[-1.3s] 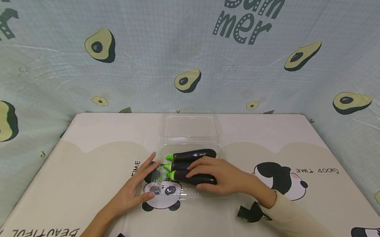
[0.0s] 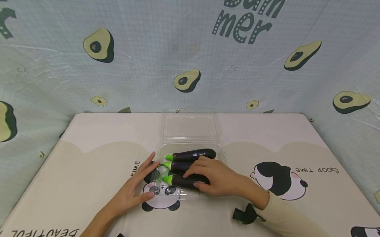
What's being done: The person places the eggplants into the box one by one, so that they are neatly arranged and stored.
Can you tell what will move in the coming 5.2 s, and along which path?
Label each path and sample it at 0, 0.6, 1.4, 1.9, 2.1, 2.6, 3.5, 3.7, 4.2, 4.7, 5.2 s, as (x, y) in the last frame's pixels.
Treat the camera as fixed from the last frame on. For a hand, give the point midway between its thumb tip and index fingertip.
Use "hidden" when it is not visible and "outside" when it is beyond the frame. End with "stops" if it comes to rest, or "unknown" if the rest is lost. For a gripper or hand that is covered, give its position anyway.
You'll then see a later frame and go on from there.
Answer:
right hand: (187, 181) (187, 182) (202, 149) (222, 128) (224, 129) (222, 130) (218, 133) stops

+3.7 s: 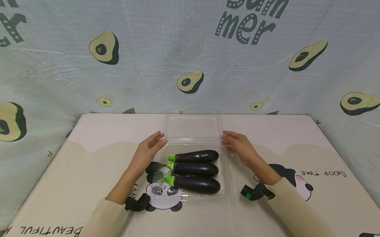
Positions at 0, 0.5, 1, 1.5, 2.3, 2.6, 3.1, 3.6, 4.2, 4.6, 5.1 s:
clear plastic clamshell box: (193, 160) (193, 160) (191, 160) (191, 154) (191, 154) (191, 155) (190, 160) (190, 165) (190, 168) (190, 170) (190, 172)
left hand: (160, 136) (160, 136) (159, 138) (157, 137) (156, 138) (156, 139) (154, 141) (153, 144) (148, 149) (149, 151) (148, 161)
right hand: (221, 134) (222, 133) (221, 136) (221, 133) (224, 137) (224, 140) (225, 142) (230, 146) (229, 149) (229, 152) (228, 160)

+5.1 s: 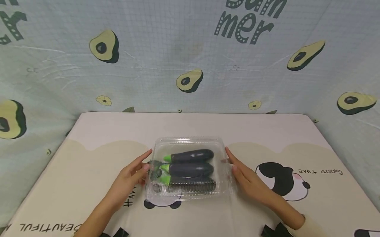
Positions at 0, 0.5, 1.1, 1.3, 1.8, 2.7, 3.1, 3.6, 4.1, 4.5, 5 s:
left hand: (148, 158) (149, 175) (148, 178) stops
right hand: (227, 158) (228, 171) (227, 178) stops

